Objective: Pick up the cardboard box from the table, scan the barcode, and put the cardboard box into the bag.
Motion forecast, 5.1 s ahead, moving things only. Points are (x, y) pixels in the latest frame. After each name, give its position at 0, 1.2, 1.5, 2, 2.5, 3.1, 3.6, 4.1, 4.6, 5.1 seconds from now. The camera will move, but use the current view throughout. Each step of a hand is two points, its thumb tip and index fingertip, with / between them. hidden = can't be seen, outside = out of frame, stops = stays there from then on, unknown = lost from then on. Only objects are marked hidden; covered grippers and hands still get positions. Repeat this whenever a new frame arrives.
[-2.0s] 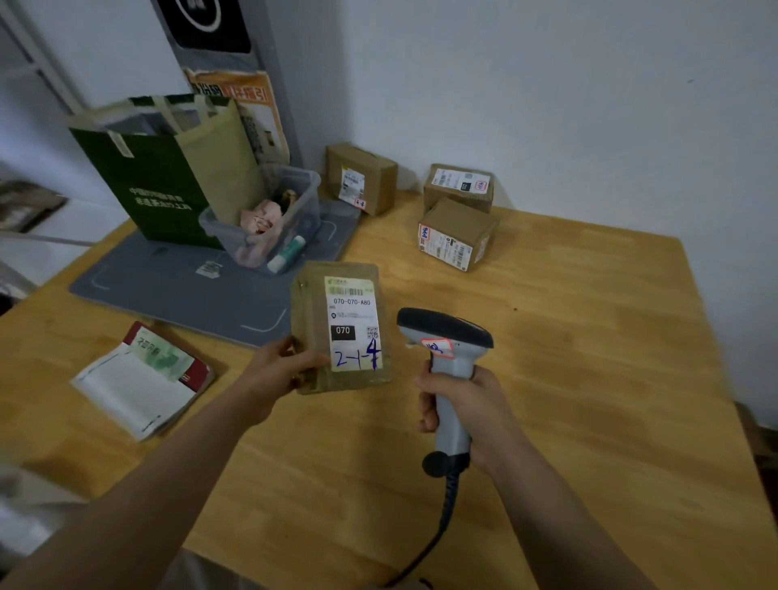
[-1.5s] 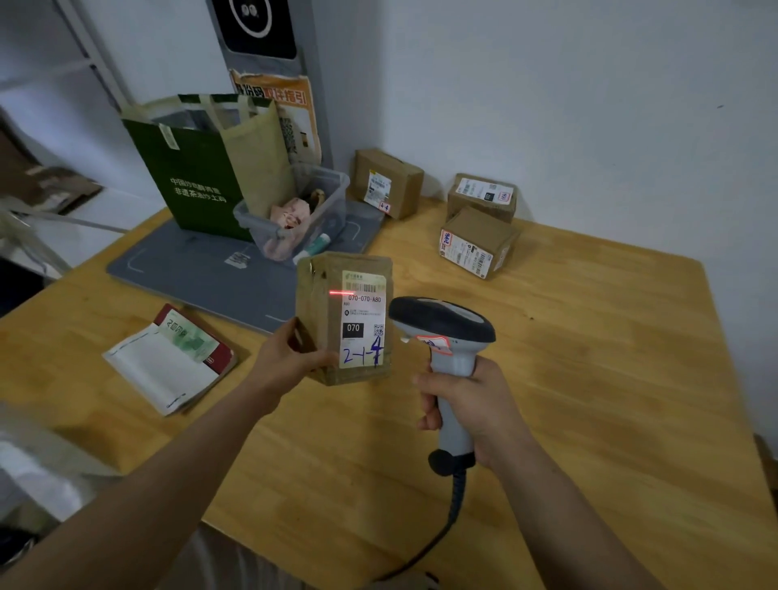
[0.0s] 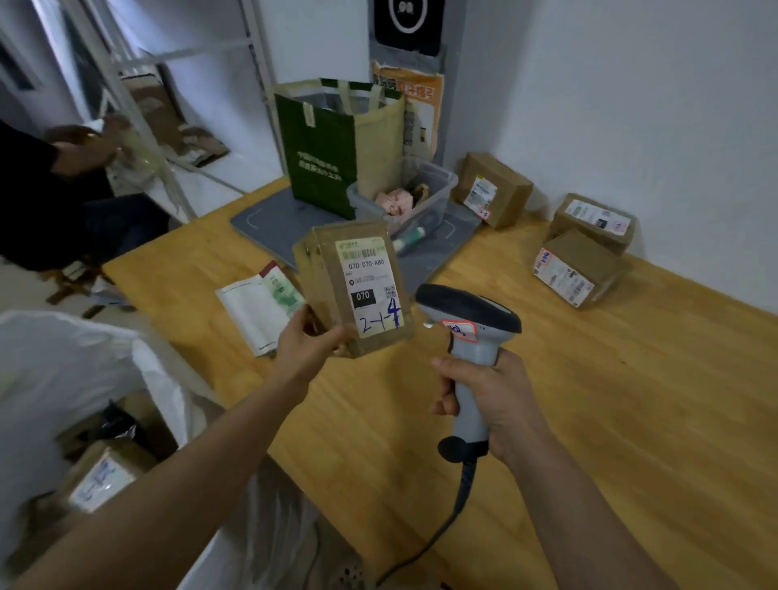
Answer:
gray and black barcode scanner: (470, 355) (344, 370) (491, 335) (670, 345) (651, 357) (621, 401) (561, 388) (548, 382) (546, 380) (543, 377)
cardboard box marked 2-1-4: (354, 288) (80, 381) stops
small cardboard box with large white label: (577, 268) (577, 268) (577, 268) (577, 268) (580, 284) (499, 326) (462, 321) (447, 321) stops
left hand: (354, 326)/(333, 304) (219, 337)/(191, 325) (407, 303)/(392, 271) (569, 300)/(577, 266) (580, 295)/(635, 263) (527, 294)/(501, 299) (480, 284)/(452, 283) (457, 286)/(437, 282) (451, 285)/(429, 280) (446, 282)/(422, 279)
right hand: (429, 362)/(440, 367) (310, 384)/(317, 383) (457, 328)/(461, 332) (636, 328)/(643, 330) (621, 342)/(629, 345) (580, 394)/(587, 396) (521, 400)/(535, 411) (514, 400)/(522, 407) (510, 396)/(519, 403) (507, 392)/(515, 397)

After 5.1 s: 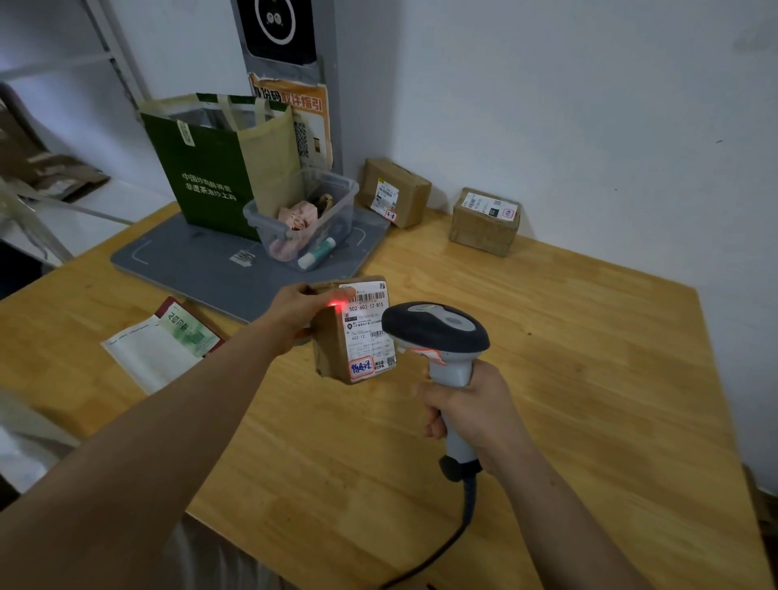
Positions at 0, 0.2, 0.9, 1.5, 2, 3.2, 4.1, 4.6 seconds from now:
gray and black barcode scanner: (446, 369) (428, 365) (150, 475) (269, 383) (538, 268) (532, 299) (501, 384) (480, 371)
small cardboard box with large white label: (354, 328) (338, 329) outside outside stops
cardboard box with 032 label: (485, 221) (485, 221) (485, 221) (485, 221) (485, 221) (484, 248) (434, 369) (406, 332)
left hand: (351, 292)/(329, 292) (328, 291)/(300, 295) outside (137, 367)/(81, 361) (425, 254)/(407, 226) (521, 247)/(514, 226) (403, 346)/(381, 341) (388, 359)/(369, 338)
right hand: (417, 390)/(424, 394) (397, 386)/(409, 385) (112, 523)/(129, 513) (229, 405)/(238, 398) (513, 251)/(522, 258) (502, 294)/(510, 291) (476, 380)/(481, 381) (448, 367)/(458, 358)

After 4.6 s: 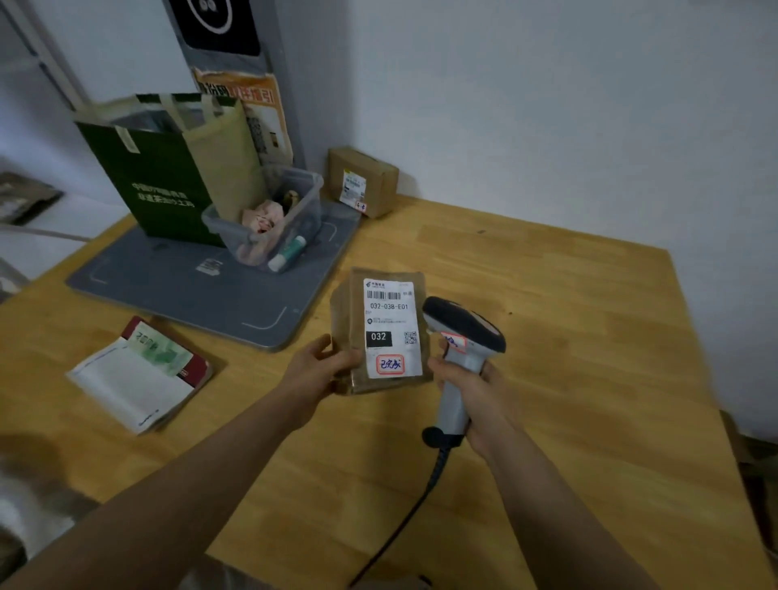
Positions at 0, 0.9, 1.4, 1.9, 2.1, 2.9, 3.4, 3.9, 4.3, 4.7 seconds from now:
gray and black barcode scanner: (459, 361) (400, 371) (364, 369) (135, 470) (94, 507) (351, 288) (437, 244) (415, 260) (448, 265) (493, 311)
cardboard box with 032 label: (381, 330) (291, 331) (245, 339) outside outside outside hidden hidden hidden hidden
cardboard box with small white and yellow label: (362, 181) (362, 181) (362, 181) (362, 181) (362, 181) (362, 181) (362, 181) (362, 177) (383, 186) (404, 252)
left hand: (366, 358)/(346, 338) (300, 351)/(279, 326) (263, 355)/(245, 338) outside outside (271, 297)/(247, 269) (394, 221)/(386, 199) (380, 185)/(378, 165) (369, 195)/(380, 177) (391, 279)/(398, 256)
right hand: (427, 361)/(437, 350) (358, 381)/(371, 393) (315, 383)/(335, 382) (84, 515)/(97, 506) (36, 562)/(53, 541) (313, 283)/(326, 287) (410, 242)/(419, 243) (393, 261)/(402, 260) (424, 266)/(430, 265) (465, 315)/(471, 315)

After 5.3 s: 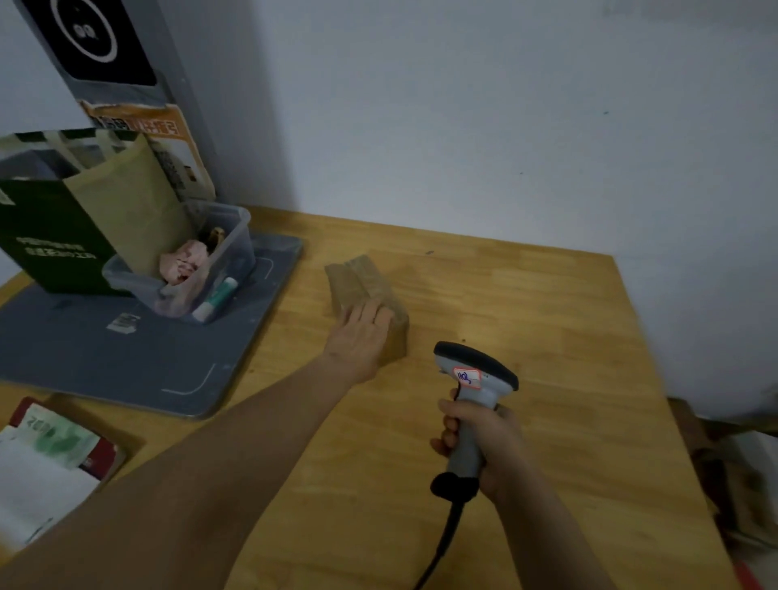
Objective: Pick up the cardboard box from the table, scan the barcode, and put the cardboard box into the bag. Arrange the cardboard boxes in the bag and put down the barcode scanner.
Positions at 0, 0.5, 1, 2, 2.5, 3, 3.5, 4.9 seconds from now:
gray and black barcode scanner: (472, 405) (477, 403) (409, 416) (308, 506) (299, 511) outside outside outside
cardboard box with small white and yellow label: (367, 307) (399, 296) (313, 327) (205, 417) (193, 427) outside outside outside
left hand: (372, 353)/(388, 310) (406, 296)/(387, 255) (281, 295)/(268, 288) (234, 342)/(211, 323) (220, 349)/(195, 331) outside outside outside
right hand: (435, 411)/(444, 410) (442, 406)/(451, 405) (363, 437)/(377, 425) (300, 556)/(306, 538) (284, 565)/(296, 540) outside outside outside

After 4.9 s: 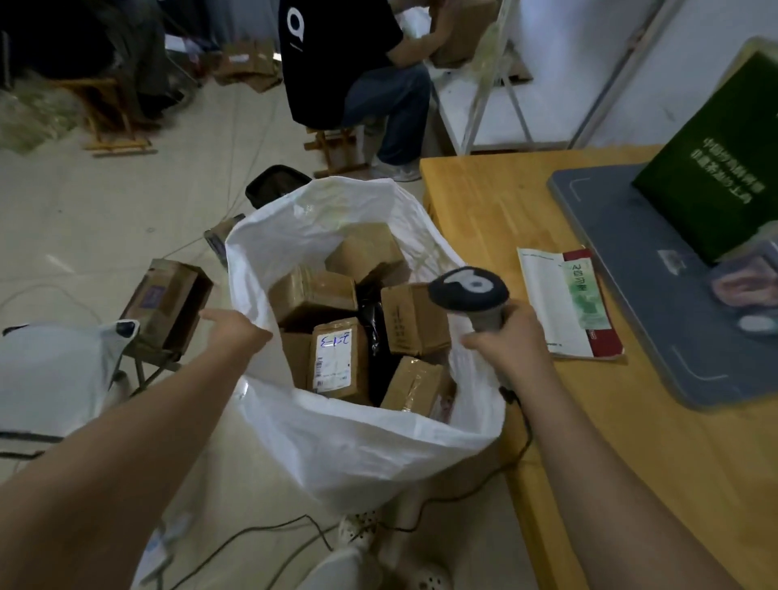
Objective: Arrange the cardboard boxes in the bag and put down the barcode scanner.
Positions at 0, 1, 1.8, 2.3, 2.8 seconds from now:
gray and black barcode scanner: (478, 309) (480, 291) (532, 357) outside outside
large white woven sack: (362, 347) (355, 368) (388, 368) (374, 334) (374, 334)
left hand: (273, 329)/(200, 309) (243, 298)/(243, 317) (306, 324)/(274, 311) (645, 508)/(639, 450) outside
right hand: (457, 337)/(481, 315) (450, 308)/(468, 294) (497, 365)/(526, 362) outside/(770, 549) outside

